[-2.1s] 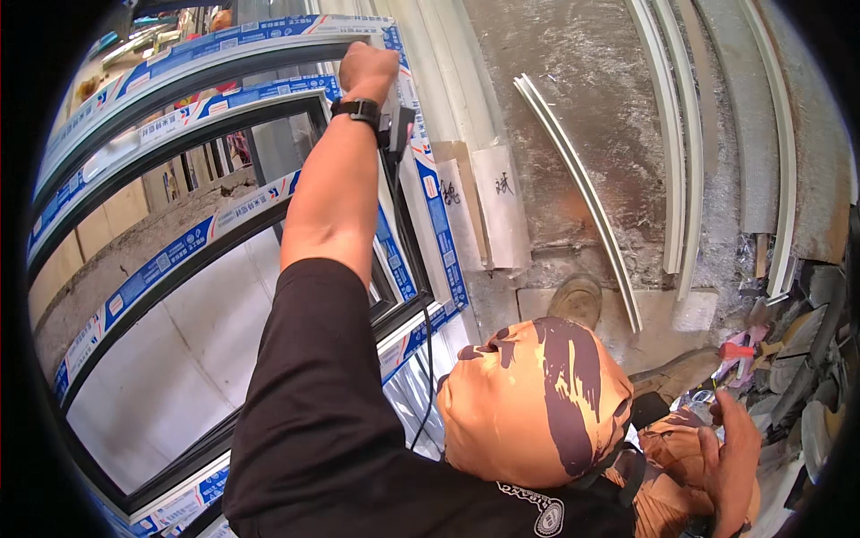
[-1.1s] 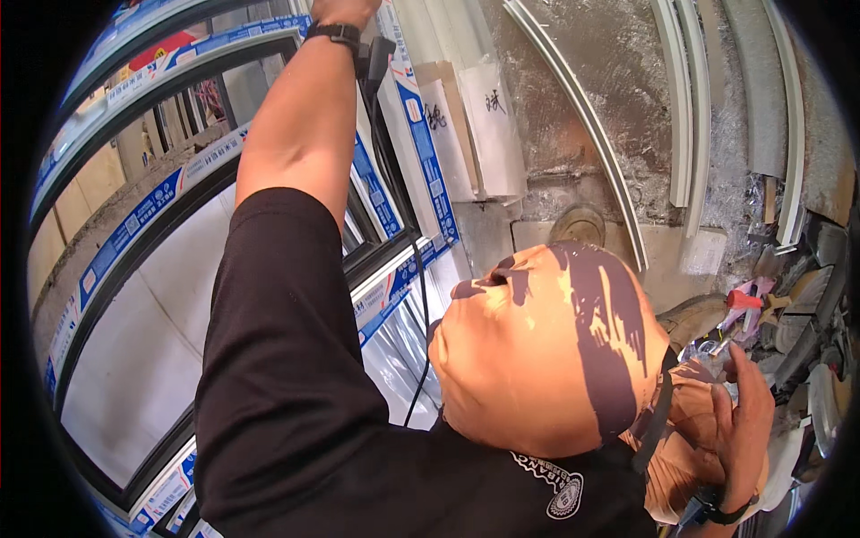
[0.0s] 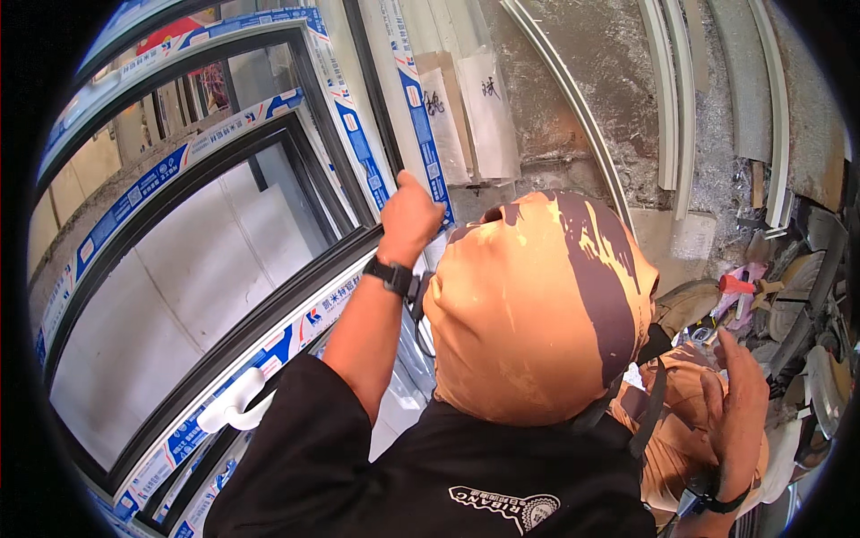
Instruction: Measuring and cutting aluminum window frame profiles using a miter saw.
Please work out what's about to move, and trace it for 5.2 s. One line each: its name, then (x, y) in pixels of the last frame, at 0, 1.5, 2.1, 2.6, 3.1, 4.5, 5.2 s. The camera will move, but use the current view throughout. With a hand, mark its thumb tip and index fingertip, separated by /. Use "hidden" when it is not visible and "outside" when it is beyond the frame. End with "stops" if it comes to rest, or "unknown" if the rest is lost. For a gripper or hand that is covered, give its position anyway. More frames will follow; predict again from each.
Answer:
left hand: (434, 206)/(403, 185) (421, 164)/(404, 161) (424, 160)/(394, 151) (417, 224)/(401, 193) (416, 221)/(406, 196) outside outside
right hand: (716, 377)/(730, 333) (722, 376)/(734, 329) (716, 374)/(730, 327) (721, 376)/(728, 332) (718, 373)/(728, 331) (708, 390)/(725, 342) (704, 392)/(721, 341)

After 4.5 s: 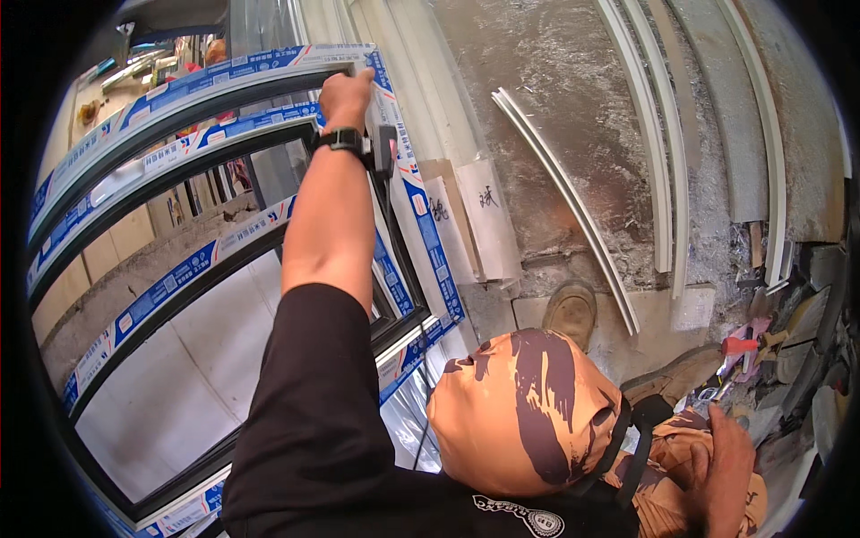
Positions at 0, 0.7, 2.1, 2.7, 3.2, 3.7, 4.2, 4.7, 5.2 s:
short white aluminum strip: (575, 204) (575, 204) (575, 204) (570, 210) (562, 168) hidden hidden hidden hidden
left hand: (370, 72)/(356, 81) (376, 84)/(357, 88) (599, 254)/(596, 249) (574, 207)/(566, 198) (583, 170)/(553, 155) unknown
right hand: (701, 456)/(718, 411) (696, 459)/(712, 413) (709, 447)/(727, 405) (701, 453)/(730, 419) (695, 438)/(720, 401) (696, 460)/(751, 429) unknown

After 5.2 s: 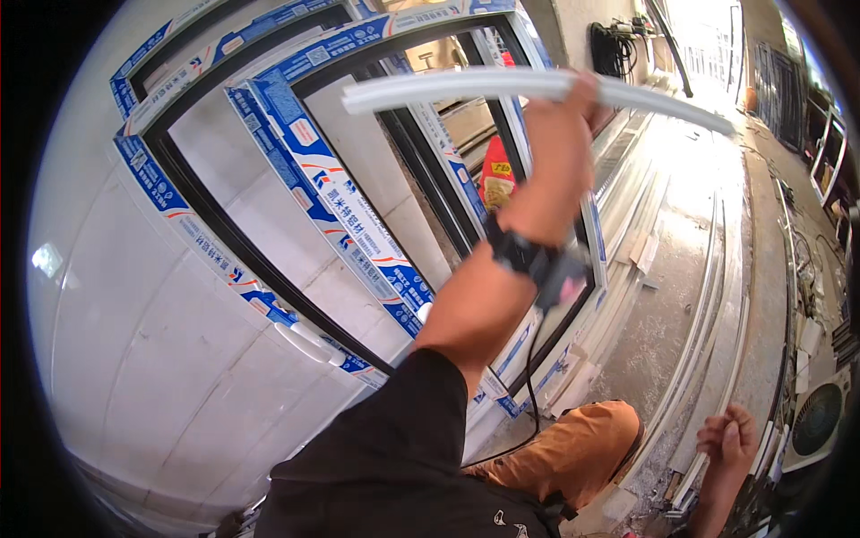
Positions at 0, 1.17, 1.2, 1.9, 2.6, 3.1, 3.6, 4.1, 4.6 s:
short white aluminum strip: (551, 85) (413, 48) (415, 47) (409, 46) (407, 46) (399, 44) stops
left hand: (582, 82)/(583, 84) (433, 31)/(421, 31) (433, 31)/(422, 31) (431, 30)/(421, 36) (431, 27)/(422, 27) (433, 31)/(415, 25) (426, 24)/(411, 29) (427, 19)/(419, 26) (422, 21)/(417, 23)
right hand: (736, 419)/(733, 407) (718, 468)/(716, 462) (718, 468)/(716, 462) (712, 463)/(710, 460) (692, 461)/(690, 457) (682, 467)/(686, 458) (662, 478)/(670, 463) (651, 482)/(662, 460) (661, 479)/(669, 461)

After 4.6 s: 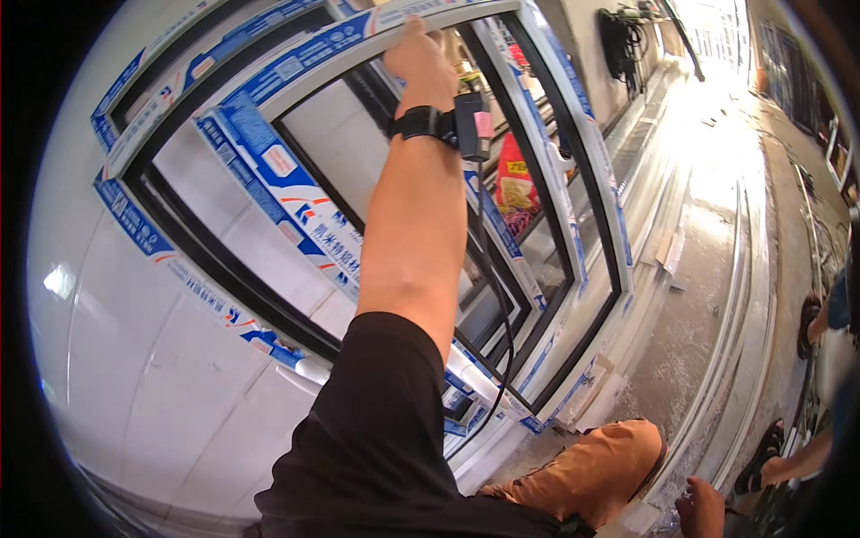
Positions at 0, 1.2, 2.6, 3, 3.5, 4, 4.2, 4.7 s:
short white aluminum strip: (386, 40) (433, 45) stops
long white aluminum strip: hidden hidden outside outside hidden hidden hidden (755, 476)
long white aluminum strip: hidden hidden outside outside hidden hidden hidden (763, 468)
left hand: (412, 14)/(408, 18) (419, 21)/(398, 1) (759, 395)/(772, 378) (714, 332)/(722, 316) (703, 416)/(718, 397) (706, 514)/(721, 498) outside/(738, 523) (791, 425)/(783, 371)
right hand: (684, 500)/(693, 481) (706, 487)/(712, 465) outside outside outside unknown

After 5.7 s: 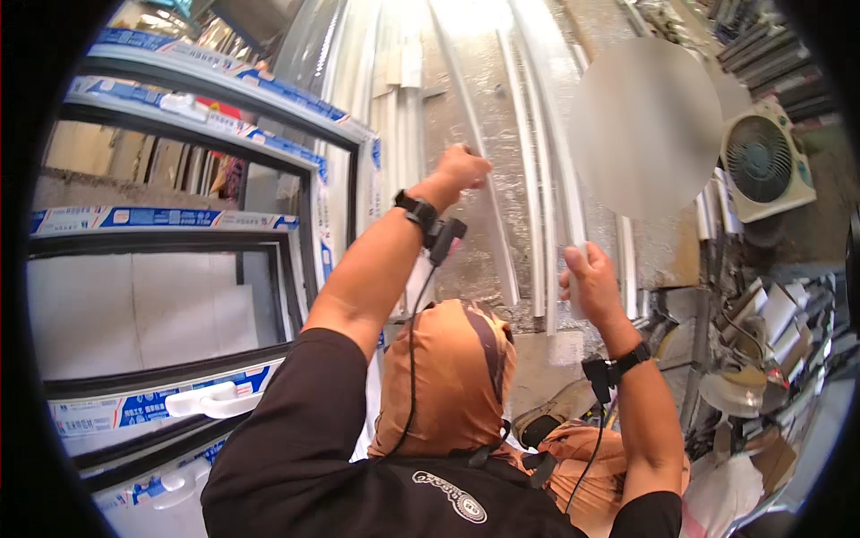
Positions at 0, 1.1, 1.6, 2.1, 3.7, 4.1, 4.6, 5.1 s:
long white aluminum strip: (567, 182) (193, 255) (125, 328) (101, 338) (174, 390) (97, 363) (97, 372) (180, 389)
left hand: (490, 166)/(484, 165) (284, 301)/(246, 243) (166, 334)/(154, 338) (136, 334)/(125, 330) (101, 379)/(100, 355) (100, 368)/(103, 359) (110, 372)/(104, 365) (149, 407)/(134, 356)
right hand: (568, 246)/(565, 256) (502, 311)/(504, 296) (444, 287)/(440, 263) (369, 287)/(368, 263) (264, 329)/(268, 308) (278, 338)/(274, 319) (279, 341)/(278, 323) (286, 334)/(278, 327)

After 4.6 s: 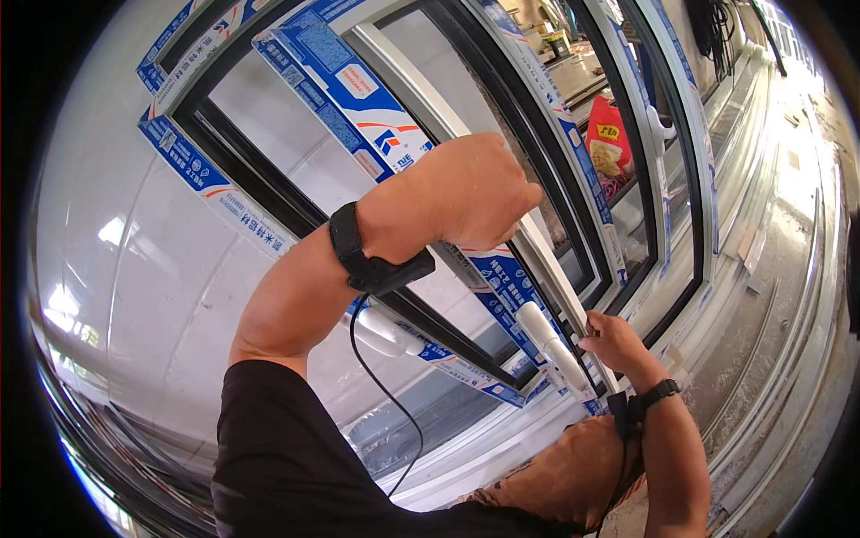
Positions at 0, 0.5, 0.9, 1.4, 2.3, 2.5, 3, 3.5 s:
long white aluminum strip: (504, 202) (546, 285) (538, 278) (528, 297) (529, 321) stops
left hand: (501, 215)/(499, 203) (468, 267)/(526, 236) (438, 238)/(501, 228) (470, 262)/(526, 250) (449, 274)/(523, 263) (448, 271)/(520, 261) (451, 271)/(521, 269) (455, 278)/(517, 272)
right hand: (583, 344)/(594, 334) (585, 344)/(582, 334) (584, 351)/(585, 341) (597, 384)/(586, 370) (592, 397)/(591, 387) (593, 396)/(592, 389) (589, 393)/(587, 386) (584, 397)/(578, 384)

